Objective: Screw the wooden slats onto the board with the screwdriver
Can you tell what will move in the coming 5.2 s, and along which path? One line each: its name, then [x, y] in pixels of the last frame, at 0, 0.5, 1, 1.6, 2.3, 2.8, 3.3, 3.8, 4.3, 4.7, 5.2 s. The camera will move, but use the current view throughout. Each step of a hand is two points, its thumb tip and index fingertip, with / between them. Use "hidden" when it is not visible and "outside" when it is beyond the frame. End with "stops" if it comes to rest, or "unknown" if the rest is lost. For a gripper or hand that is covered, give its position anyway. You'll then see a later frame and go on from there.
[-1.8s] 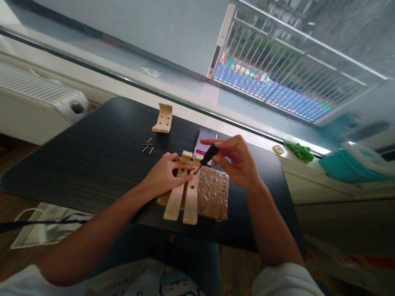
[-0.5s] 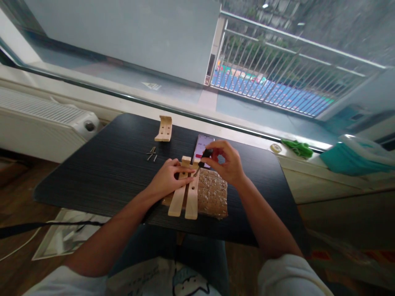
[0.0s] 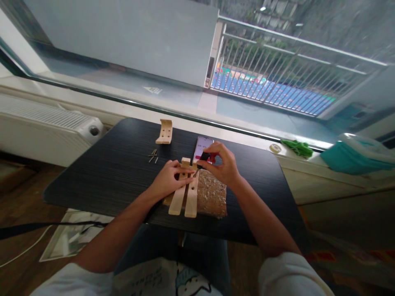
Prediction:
right hand: [197, 162]/[202, 153] [196, 162]/[201, 153] [204, 162]/[199, 155] [205, 161]/[196, 153] [201, 163]/[200, 152] [200, 162]/[205, 153] [199, 162]/[202, 153] [207, 161]/[200, 153] [205, 162]/[203, 154] [202, 162]/[204, 154] [200, 163]/[202, 154]

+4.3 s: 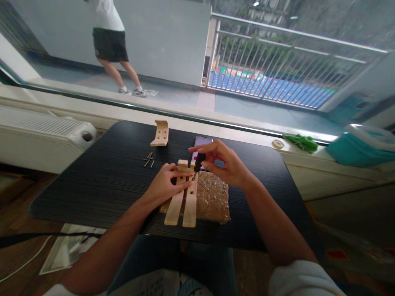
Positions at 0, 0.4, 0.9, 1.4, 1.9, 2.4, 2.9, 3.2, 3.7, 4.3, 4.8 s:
right hand: [202, 164]/[199, 155] [199, 164]/[201, 155] [197, 165]/[198, 155] [203, 162]/[196, 156] [203, 163]/[195, 155] [201, 165]/[195, 155] [197, 167]/[198, 153] [195, 168]/[198, 153] [194, 167]/[198, 155] [201, 164]/[194, 156] [200, 167]/[197, 156]

